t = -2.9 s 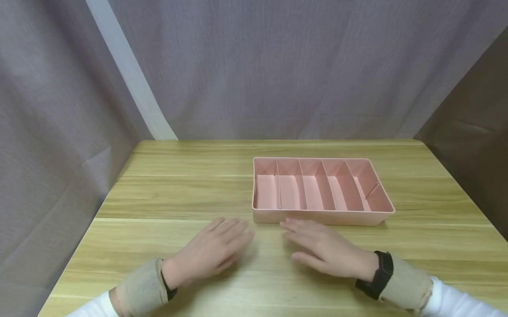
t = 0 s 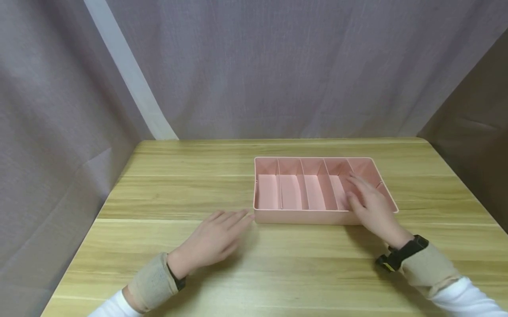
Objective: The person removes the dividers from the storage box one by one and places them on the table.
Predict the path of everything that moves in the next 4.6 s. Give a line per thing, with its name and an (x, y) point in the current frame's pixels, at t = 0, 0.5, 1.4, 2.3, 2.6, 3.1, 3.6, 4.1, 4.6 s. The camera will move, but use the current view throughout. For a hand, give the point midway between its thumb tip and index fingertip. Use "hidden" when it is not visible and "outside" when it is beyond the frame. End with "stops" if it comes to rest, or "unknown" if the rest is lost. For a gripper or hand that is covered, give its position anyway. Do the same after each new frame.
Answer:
right hand: (355, 184) (365, 181) (381, 176) (385, 182) stops

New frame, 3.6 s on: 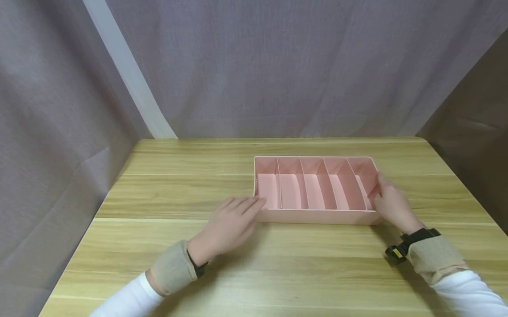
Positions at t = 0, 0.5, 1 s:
left hand: (269, 209) (278, 199) (284, 194)

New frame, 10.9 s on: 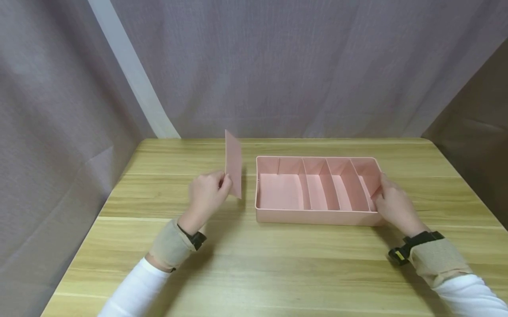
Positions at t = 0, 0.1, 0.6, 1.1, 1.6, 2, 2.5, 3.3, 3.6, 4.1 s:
pink plastic divider: (233, 164) (232, 166) (221, 171) (213, 177) (197, 182) (191, 183) (184, 186) (175, 191) (170, 192) (167, 194)
left hand: (233, 183) (231, 184) (221, 189) (214, 192) (199, 196) (192, 197) (184, 199) (170, 201) (166, 204) (164, 202)

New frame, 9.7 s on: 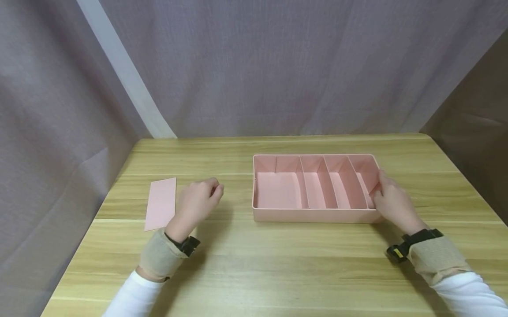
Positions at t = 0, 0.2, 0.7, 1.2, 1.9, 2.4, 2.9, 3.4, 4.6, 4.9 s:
left hand: (227, 191) (231, 191) (241, 190) (249, 191) (262, 190) (272, 194) (282, 197) (288, 199) (302, 199) (304, 200)

